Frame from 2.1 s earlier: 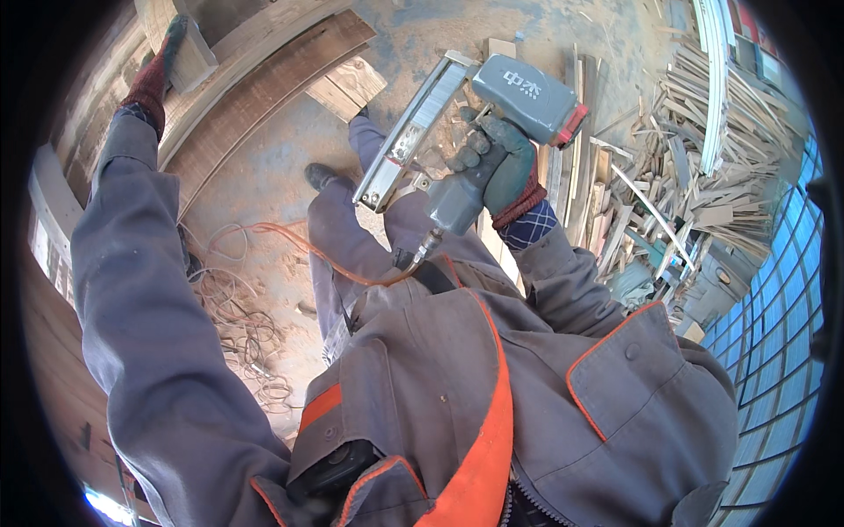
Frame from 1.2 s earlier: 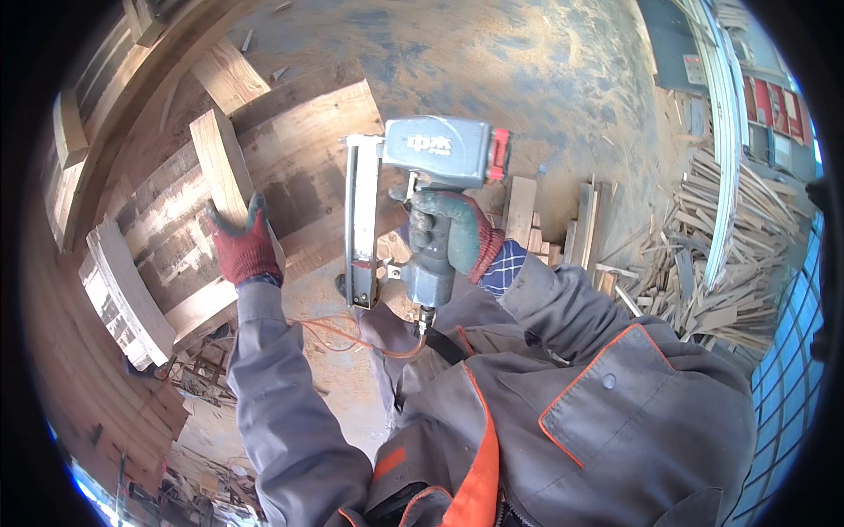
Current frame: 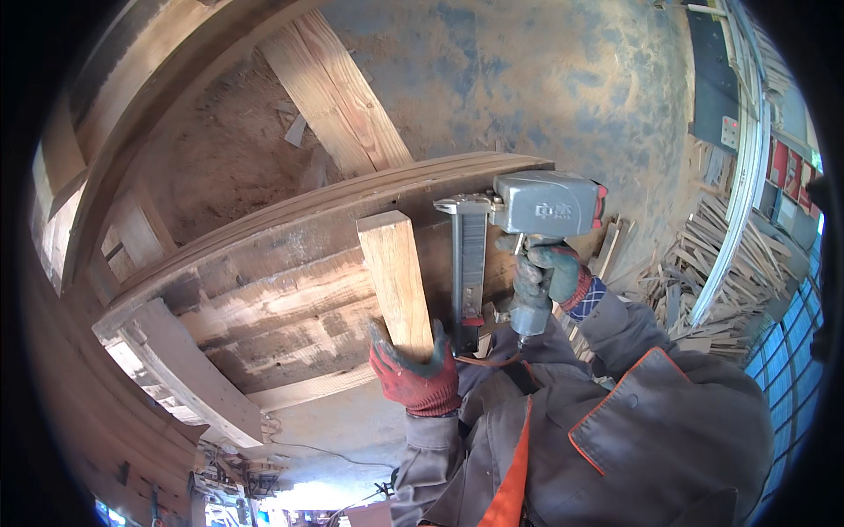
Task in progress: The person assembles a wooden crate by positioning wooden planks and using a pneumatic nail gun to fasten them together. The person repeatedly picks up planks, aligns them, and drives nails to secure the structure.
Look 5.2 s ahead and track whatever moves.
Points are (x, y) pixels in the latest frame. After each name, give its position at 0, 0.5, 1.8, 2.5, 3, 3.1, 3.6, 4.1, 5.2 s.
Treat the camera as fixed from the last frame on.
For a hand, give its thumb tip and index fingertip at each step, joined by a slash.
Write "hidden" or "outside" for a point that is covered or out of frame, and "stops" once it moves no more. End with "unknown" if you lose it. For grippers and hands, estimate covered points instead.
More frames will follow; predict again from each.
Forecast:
gray pneumatic nail gun: (525, 237) (514, 246) (495, 250) (497, 239) (500, 239) (498, 235) (495, 210) stops
curved pale wooden block: (400, 283) (399, 291) (381, 291) (362, 286) (398, 298) (398, 298) (398, 298) (398, 298) (389, 251)
left hand: (436, 330)/(373, 328) (438, 335)/(376, 336) (433, 335)/(368, 338) (413, 331)/(353, 336) (376, 368)/(328, 377) (375, 385)/(345, 383) (420, 340)/(409, 331) (432, 342)/(407, 334) (437, 306)/(385, 306)
right hand: (537, 252)/(532, 262) (541, 272)/(510, 263) (520, 278)/(497, 268) (509, 265)/(496, 264) (516, 230)/(487, 232) (517, 223)/(484, 221) (515, 195)/(488, 191) (506, 189)/(494, 193) (509, 184)/(511, 195)

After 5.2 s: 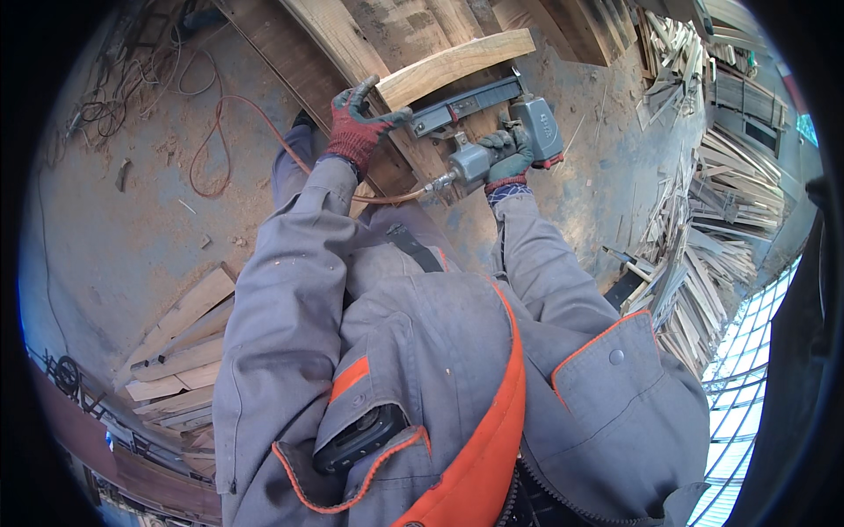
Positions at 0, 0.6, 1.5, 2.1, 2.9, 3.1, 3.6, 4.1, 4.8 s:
gray pneumatic nail gun: (494, 132) (497, 134) (502, 132) (509, 130) (504, 128) (509, 125) (523, 121) (526, 132) (491, 136)
curved pale wooden block: (454, 65) (451, 68) (468, 60) (452, 37) (457, 40) (464, 43) (471, 47) (481, 48) (492, 64)
left hand: (410, 119)/(375, 84) (381, 124)/(322, 79) (470, 85)/(460, 36) (450, 73)/(426, 27) (449, 77)/(426, 29) (454, 79)/(435, 30) (460, 83)/(437, 35) (463, 79)/(443, 32) (454, 45)/(444, 23)
right hand: (522, 129)/(513, 136) (520, 131)/(503, 118) (515, 138)/(497, 130) (507, 129)/(498, 133) (502, 122)/(493, 130) (509, 122)/(498, 127) (521, 116)/(510, 121) (524, 126)/(512, 131) (484, 130)/(477, 130)

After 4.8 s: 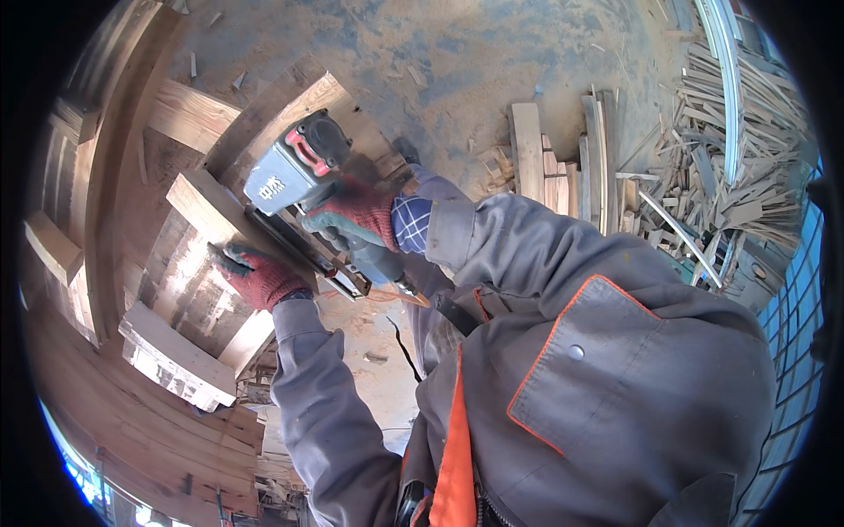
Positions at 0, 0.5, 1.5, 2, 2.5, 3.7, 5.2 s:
gray pneumatic nail gun: (310, 195) (312, 193) (327, 216) (351, 230) (353, 233) (217, 333) (193, 270)
left hand: (233, 252)/(217, 256) (238, 250)/(218, 255) (233, 248)/(212, 254) (225, 251)/(206, 245) (223, 248)/(206, 241) (253, 333)/(242, 321) (203, 289)/(216, 264)
right hand: (305, 217)/(308, 220) (310, 216)/(314, 217) (329, 241)/(317, 219) (359, 261)/(353, 254) (361, 269)/(356, 265) (245, 363)/(248, 337) (249, 210)/(245, 173)

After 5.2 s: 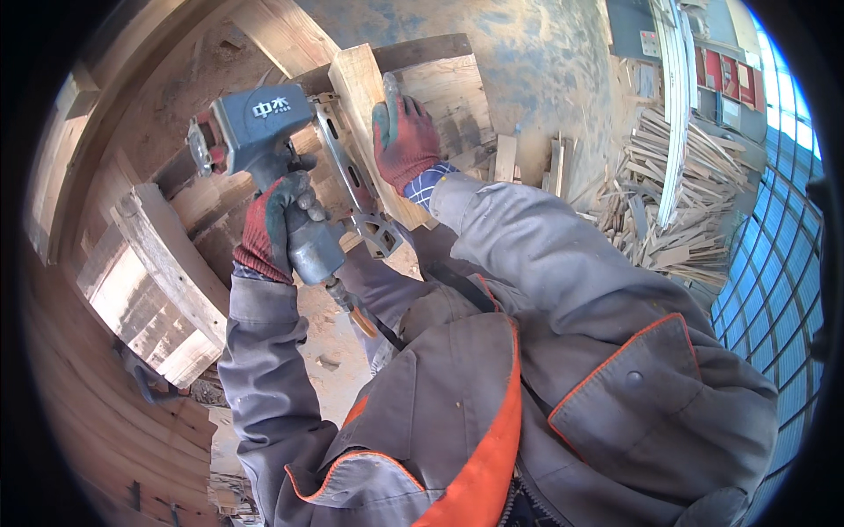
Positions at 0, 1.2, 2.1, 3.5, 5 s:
gray pneumatic nail gun: (283, 155) (291, 220) (315, 241) (350, 348) (522, 198)
left hand: (298, 177)/(312, 161) (303, 249)/(314, 241) (335, 265)/(343, 267) (378, 356)/(371, 359) (539, 235)/(514, 228)
right hand: (379, 121)/(396, 87) (385, 115)/(397, 75) (378, 113)/(396, 79) (386, 112)/(404, 78) (575, 180)/(573, 181)

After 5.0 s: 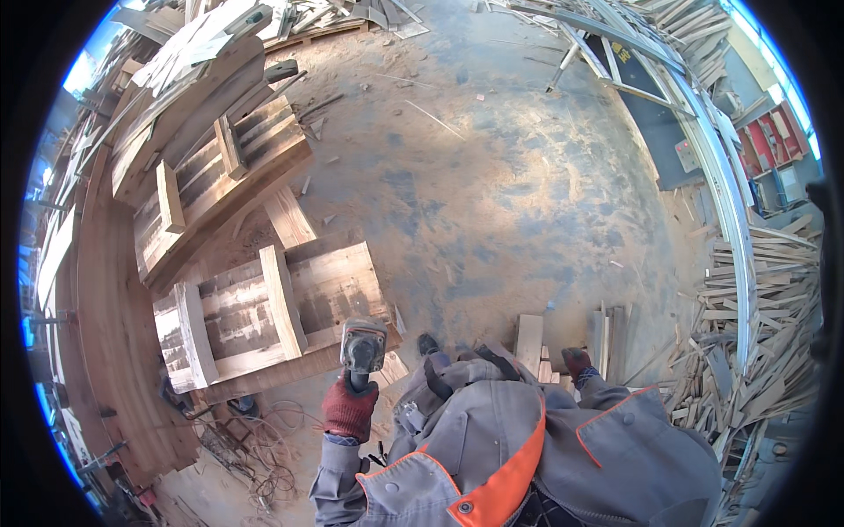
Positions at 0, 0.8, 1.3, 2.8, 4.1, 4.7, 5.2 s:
gray pneumatic nail gun: (361, 353) (296, 240) (281, 96) (269, 108) (253, 108) (250, 106) (265, 112)
left hand: (375, 387)/(357, 378) (300, 264)/(276, 254) (284, 112)/(264, 106) (283, 113)/(270, 121) (254, 107)/(242, 110) (249, 106)/(236, 111) (238, 149)/(219, 156)
right hand: (563, 351)/(563, 353) (514, 163)/(519, 169) (395, 111)/(387, 112) (284, 110)/(269, 113) (268, 110)/(271, 117) (266, 114)/(268, 121) (259, 117)/(264, 123)

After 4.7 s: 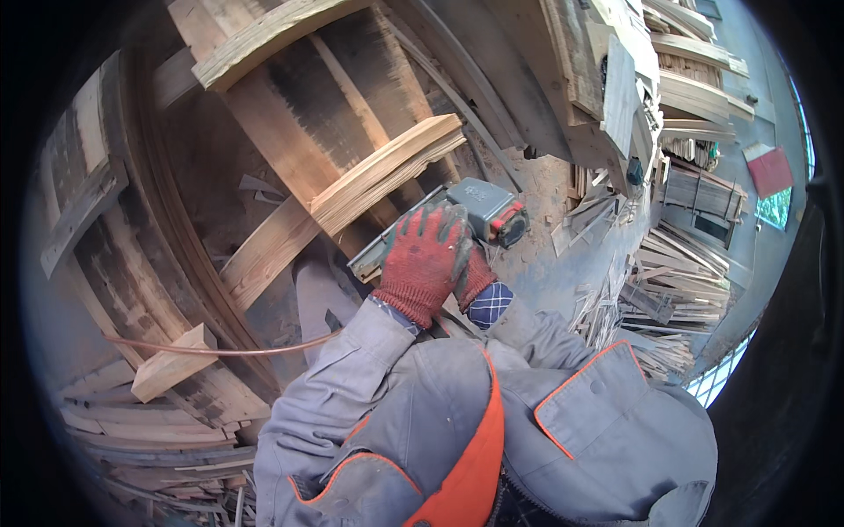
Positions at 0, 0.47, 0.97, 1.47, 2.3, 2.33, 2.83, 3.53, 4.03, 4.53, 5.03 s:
gray pneumatic nail gun: (464, 217) (448, 232) (437, 231) (447, 215) (428, 238) (426, 239) (412, 238) (391, 265) (388, 258) (365, 275) (381, 280)
left hand: (457, 254)/(455, 218) (387, 179)/(378, 131) (365, 138)/(338, 113) (360, 149)/(341, 117) (367, 147)/(340, 118) (370, 147)/(341, 117) (383, 143)/(347, 124) (381, 137)/(352, 119) (391, 136)/(361, 122) (391, 137)/(366, 118) (388, 133)/(366, 112)
right hand: (445, 231)/(433, 224) (440, 229)/(427, 229) (435, 228)/(424, 225) (444, 211)/(434, 209) (426, 232)/(416, 232) (424, 233)/(414, 233) (406, 232)/(400, 232) (379, 260)/(378, 262) (376, 260)/(373, 263) (353, 273)/(347, 271) (370, 278)/(364, 277)

